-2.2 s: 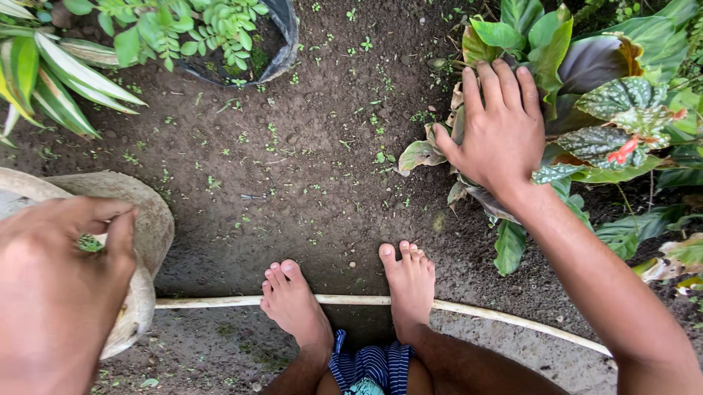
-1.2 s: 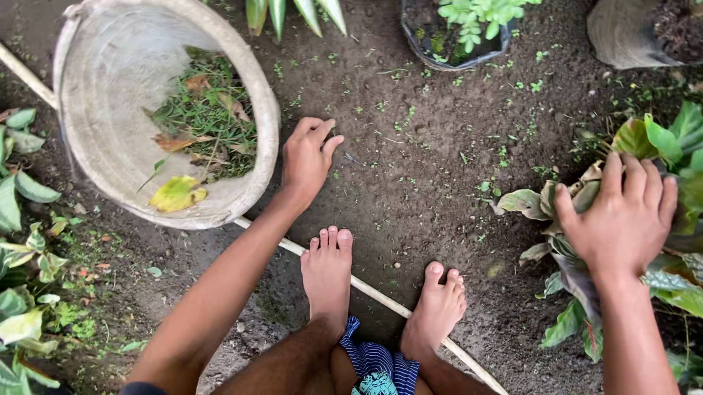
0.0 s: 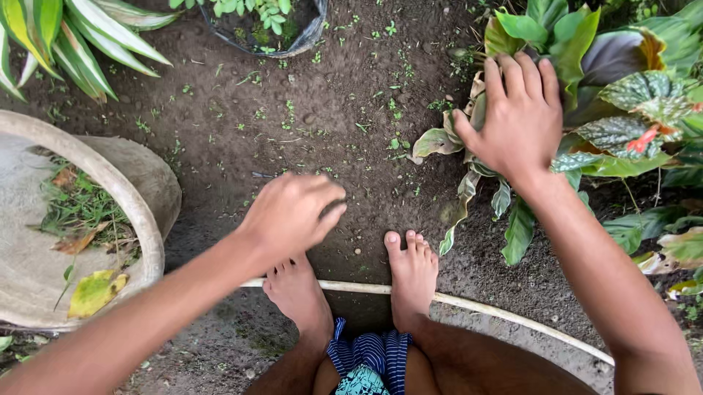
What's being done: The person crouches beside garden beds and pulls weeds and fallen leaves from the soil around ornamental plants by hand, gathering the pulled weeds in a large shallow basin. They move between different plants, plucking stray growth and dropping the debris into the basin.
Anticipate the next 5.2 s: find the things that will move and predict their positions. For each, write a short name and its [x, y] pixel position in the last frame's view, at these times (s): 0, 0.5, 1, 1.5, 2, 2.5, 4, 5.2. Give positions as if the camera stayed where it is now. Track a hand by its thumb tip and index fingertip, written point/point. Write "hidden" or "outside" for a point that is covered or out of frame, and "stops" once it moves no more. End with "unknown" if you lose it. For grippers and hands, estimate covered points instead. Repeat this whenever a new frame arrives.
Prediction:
left hand: [339, 206]/[334, 196] [356, 140]/[356, 128] [362, 124]/[358, 124] [385, 119]/[386, 102] [388, 111]/[388, 112] [125, 216]/[124, 218] [335, 92]/[346, 88] [370, 108]/[371, 101]

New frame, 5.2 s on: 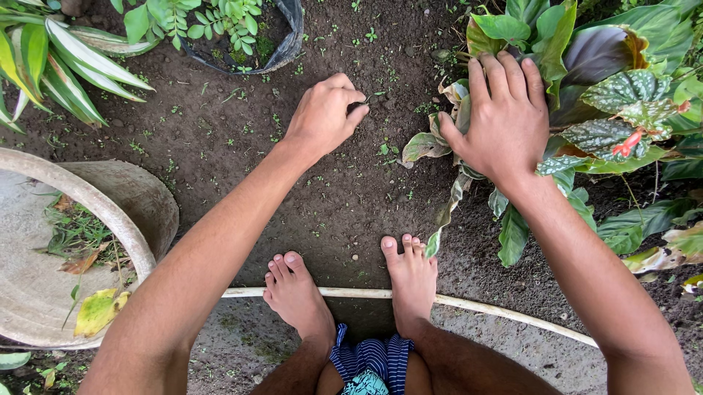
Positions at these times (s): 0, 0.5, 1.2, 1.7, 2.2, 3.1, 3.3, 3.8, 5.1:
small clump of weeds with soil: hidden hidden hidden hidden [386, 85] [299, 197] [305, 212] [331, 227] hidden
left hand: [360, 109]/[361, 102] [363, 85]/[361, 88] [381, 95]/[382, 91] [388, 83]/[388, 80] [390, 91]/[389, 91] [286, 190]/[298, 187] [290, 205]/[302, 203] [317, 229]/[330, 225] [254, 225]/[271, 209]
right hand: [442, 114]/[483, 63] [442, 114]/[482, 64] [441, 116]/[482, 65] [441, 116]/[481, 65] [442, 116]/[483, 65] [508, 58]/[483, 33] [630, 3]/[510, 15] [336, 267]/[334, 203] [363, 307]/[368, 296]

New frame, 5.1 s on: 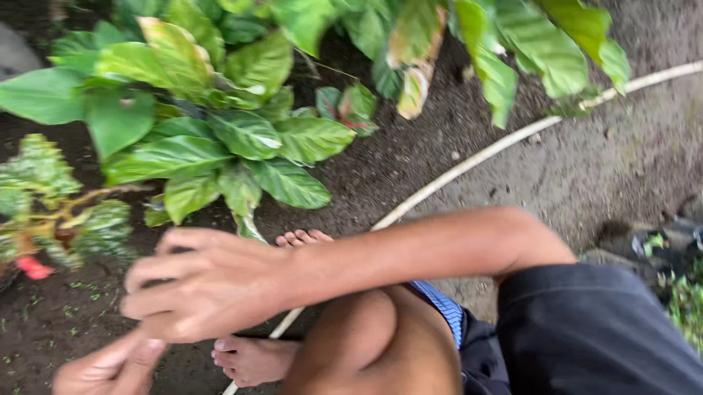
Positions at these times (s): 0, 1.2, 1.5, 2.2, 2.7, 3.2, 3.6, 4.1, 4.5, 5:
small clump of weeds with soil: hidden hidden hidden hidden hidden [158, 266] [176, 292] outside hidden hidden
left hand: [144, 338]/[147, 314] [109, 206]/[121, 194] unknown
right hand: [171, 333]/[163, 323] [202, 244]/[181, 235] [228, 231]/[211, 222] unknown

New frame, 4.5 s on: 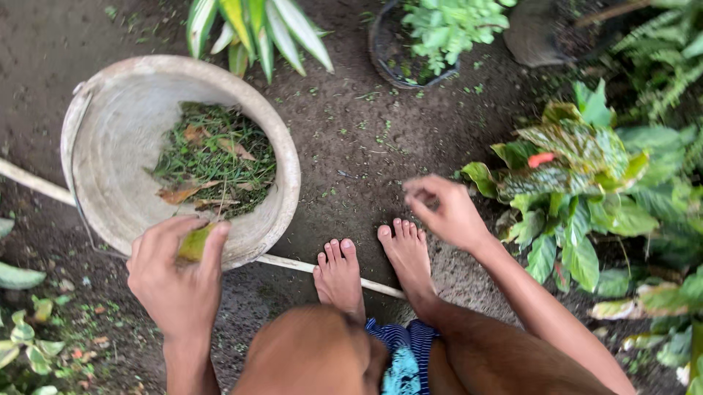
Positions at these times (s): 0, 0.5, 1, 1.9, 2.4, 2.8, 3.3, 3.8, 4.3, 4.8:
left hand: [223, 225]/[205, 229] [328, 272]/[324, 259] [353, 284]/[360, 253] [345, 289]/[350, 261] stops
right hand: [409, 201]/[406, 186] [368, 97]/[367, 82] [343, 104]/[340, 101] [390, 136]/[392, 121] [386, 138]/[385, 133] [379, 144]/[378, 135] [403, 148]/[403, 143] [399, 151]/[398, 147] [391, 148]/[394, 143] [375, 136]/[377, 131]

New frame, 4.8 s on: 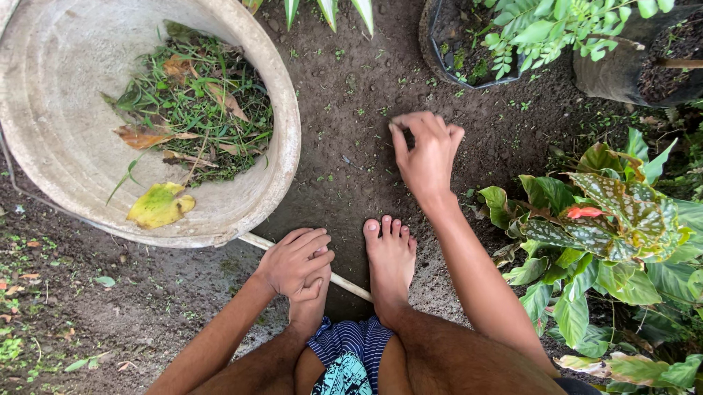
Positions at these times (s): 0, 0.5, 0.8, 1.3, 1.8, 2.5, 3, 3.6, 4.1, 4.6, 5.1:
large off-white plastic bucket: [148, 110] [148, 110] [148, 110] [148, 110] [148, 110] [148, 110] [148, 110] [148, 110] [141, 107] outside outside
left hand: [319, 284]/[330, 254] [320, 282]/[331, 252] [319, 280]/[331, 251] [314, 285]/[326, 257] [317, 285]/[327, 258] [321, 279]/[330, 251] [319, 282]/[328, 255] [184, 250]/[216, 200] [159, 215]/[163, 188] [22, 218]/[10, 173] [54, 182]/[71, 156]
right hand: [394, 130]/[398, 125] [385, 114]/[387, 109] [365, 128]/[367, 123] [324, 178]/[320, 172] [462, 105]/[474, 103] [439, 89]/[444, 79] [370, 167]/[368, 150] [386, 175]/[389, 171] [311, 172]/[299, 156] [413, 153]/[412, 142] [404, 134]/[401, 123]

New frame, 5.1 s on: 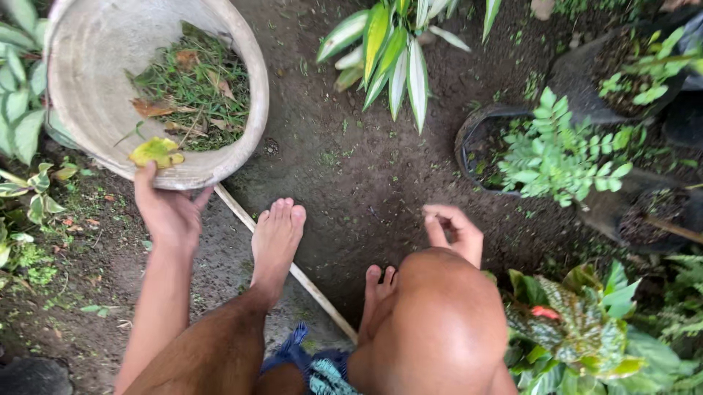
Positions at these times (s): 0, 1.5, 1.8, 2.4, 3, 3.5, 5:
large off-white plastic bucket: [158, 79] [162, 95] [162, 95] [162, 95] [169, 107] [169, 103] [167, 96]
left hand: [158, 172]/[173, 155] [343, 142]/[341, 140] [306, 226]/[304, 216] [268, 190]/[243, 149] [257, 201]/[250, 146] [259, 199]/[251, 145] [264, 184]/[256, 141]
right hand: [427, 214]/[427, 204] [458, 348]/[455, 330] [425, 337]/[426, 312] [393, 179]/[402, 163] [397, 157]/[402, 152] [364, 148]/[370, 140] [347, 182]/[350, 178]

